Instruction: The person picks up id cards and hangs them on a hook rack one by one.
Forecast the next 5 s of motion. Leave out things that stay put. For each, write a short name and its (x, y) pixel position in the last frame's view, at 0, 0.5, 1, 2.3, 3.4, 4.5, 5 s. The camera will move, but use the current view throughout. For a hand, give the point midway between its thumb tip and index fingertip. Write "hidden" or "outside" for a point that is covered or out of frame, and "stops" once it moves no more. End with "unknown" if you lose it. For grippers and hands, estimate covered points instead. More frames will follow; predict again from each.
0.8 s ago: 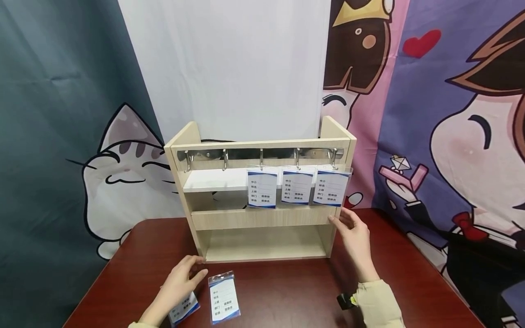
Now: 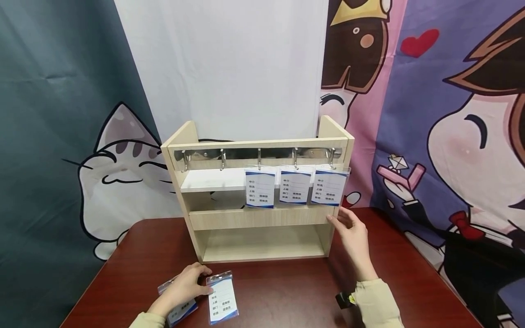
white and blue ID card: (222, 298) (222, 298) (223, 298) (225, 273) (219, 217) (221, 195) (221, 198)
left hand: (211, 285) (210, 288) (211, 286) (215, 255) (204, 201) (206, 168) (209, 168)

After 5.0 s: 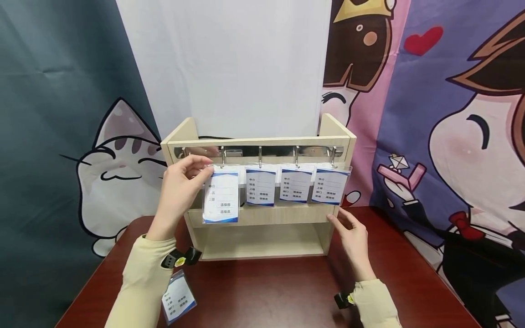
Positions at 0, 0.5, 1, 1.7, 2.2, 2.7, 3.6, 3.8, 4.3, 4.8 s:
white and blue ID card: (221, 196) (224, 196) (226, 194) (226, 187) stops
left hand: (209, 166) (211, 168) (212, 168) (214, 166) (213, 167) (208, 169) (156, 182) (151, 190) (150, 208) (160, 237)

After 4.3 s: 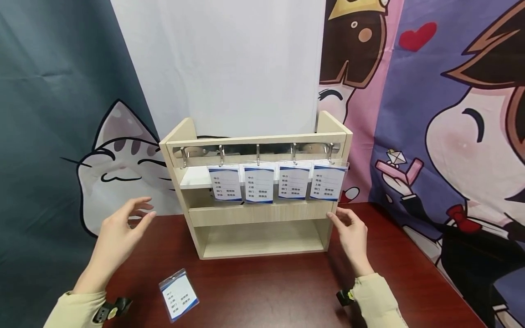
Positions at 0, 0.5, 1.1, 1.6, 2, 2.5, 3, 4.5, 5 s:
white and blue ID card: (178, 295) (178, 295) (178, 295) (180, 295) (180, 295) (182, 300) (184, 300) (193, 248) (185, 218)
left hand: (151, 208) (161, 237) (164, 264) (169, 277) (169, 284) (171, 287) (172, 287) (187, 231) (175, 199)

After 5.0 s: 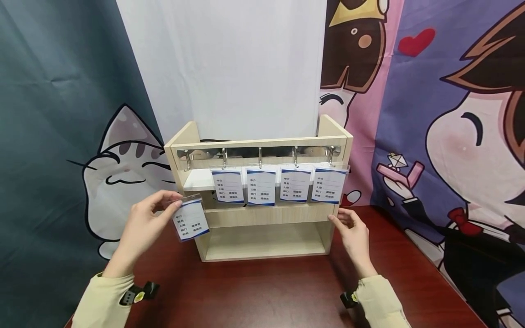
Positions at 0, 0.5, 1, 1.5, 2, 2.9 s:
white and blue ID card: (189, 218) (194, 197) (193, 191) (194, 195) (193, 197) (192, 193)
left hand: (178, 201) (178, 179) (179, 171) stops

